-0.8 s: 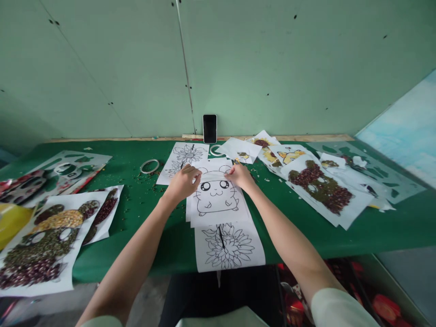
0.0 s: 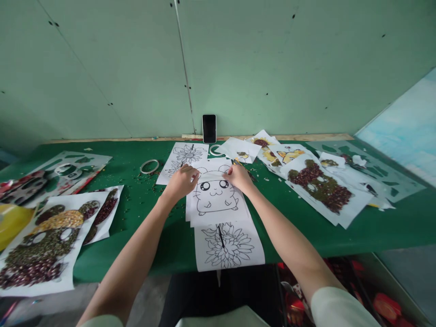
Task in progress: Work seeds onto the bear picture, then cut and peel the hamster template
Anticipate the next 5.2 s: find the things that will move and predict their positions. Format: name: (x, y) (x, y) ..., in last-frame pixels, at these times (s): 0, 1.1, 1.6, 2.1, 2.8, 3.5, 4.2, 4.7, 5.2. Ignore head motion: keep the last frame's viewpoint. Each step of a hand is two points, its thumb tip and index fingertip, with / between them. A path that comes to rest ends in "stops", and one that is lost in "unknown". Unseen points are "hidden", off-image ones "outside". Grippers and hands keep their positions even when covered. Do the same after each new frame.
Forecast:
left hand: (197, 174)/(200, 178) (193, 171)/(193, 172) (193, 170)/(191, 173) (191, 169)/(192, 169) stops
right hand: (224, 175)/(228, 176) (231, 180)/(223, 180) (231, 182)/(222, 181) (230, 184)/(221, 182) (229, 184)/(220, 181) (226, 185)/(220, 181) (232, 175)/(227, 175) (233, 179)/(225, 181) (225, 186)/(215, 183)

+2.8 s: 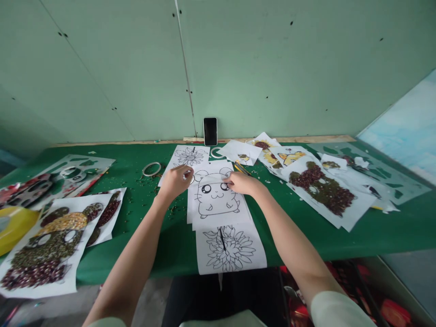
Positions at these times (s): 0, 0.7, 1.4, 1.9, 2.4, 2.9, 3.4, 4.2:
right hand: (230, 186)/(222, 183) (228, 187)/(221, 183) (234, 177)/(228, 177) (234, 181)/(226, 183) (226, 188)/(216, 185) stops

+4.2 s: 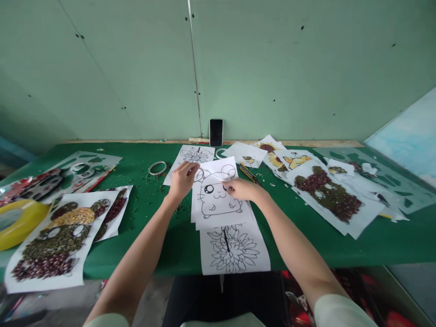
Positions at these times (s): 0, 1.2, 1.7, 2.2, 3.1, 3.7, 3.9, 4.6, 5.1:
left hand: (197, 167)/(200, 168) (194, 164)/(198, 166) (186, 160)/(190, 161) (194, 164)/(195, 162) (201, 175)/(203, 170) (208, 176)/(210, 177) (208, 177)/(211, 178) (210, 178)/(213, 179) (211, 177)/(215, 179)
right hand: (229, 191)/(220, 185) (229, 190)/(219, 186) (229, 190)/(221, 185) (215, 175)/(208, 177) (224, 170)/(219, 172) (222, 171)/(222, 169) (222, 172)/(224, 176) (213, 177)/(211, 178) (215, 175)/(213, 178)

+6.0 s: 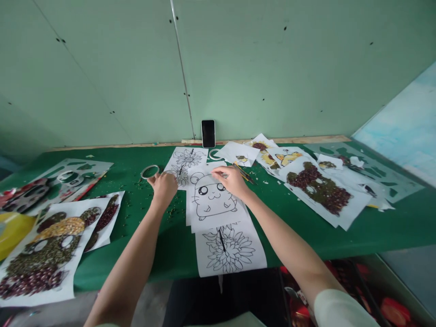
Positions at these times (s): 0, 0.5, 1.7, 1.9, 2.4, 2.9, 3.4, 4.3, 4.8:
left hand: (177, 179)/(175, 184) (206, 182)/(206, 186) (196, 177)/(193, 183) (196, 178)/(193, 185) (195, 180)/(192, 187) stops
right hand: (213, 174)/(209, 175) (209, 181)/(206, 184) (224, 173)/(224, 175) (225, 173)/(225, 175) (225, 173)/(225, 174) (219, 172)/(223, 174) stops

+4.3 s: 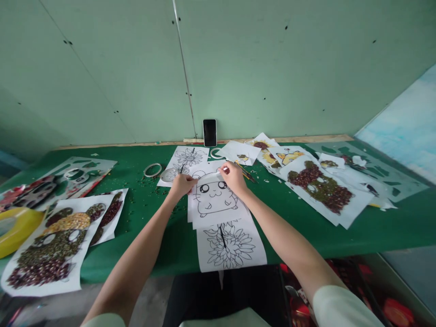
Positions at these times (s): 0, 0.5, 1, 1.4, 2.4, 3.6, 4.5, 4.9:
left hand: (197, 180)/(194, 187) (198, 181)/(195, 187) (198, 181)/(195, 187) (197, 180)/(195, 184) (201, 178)/(203, 180) (200, 179)/(199, 182) stops

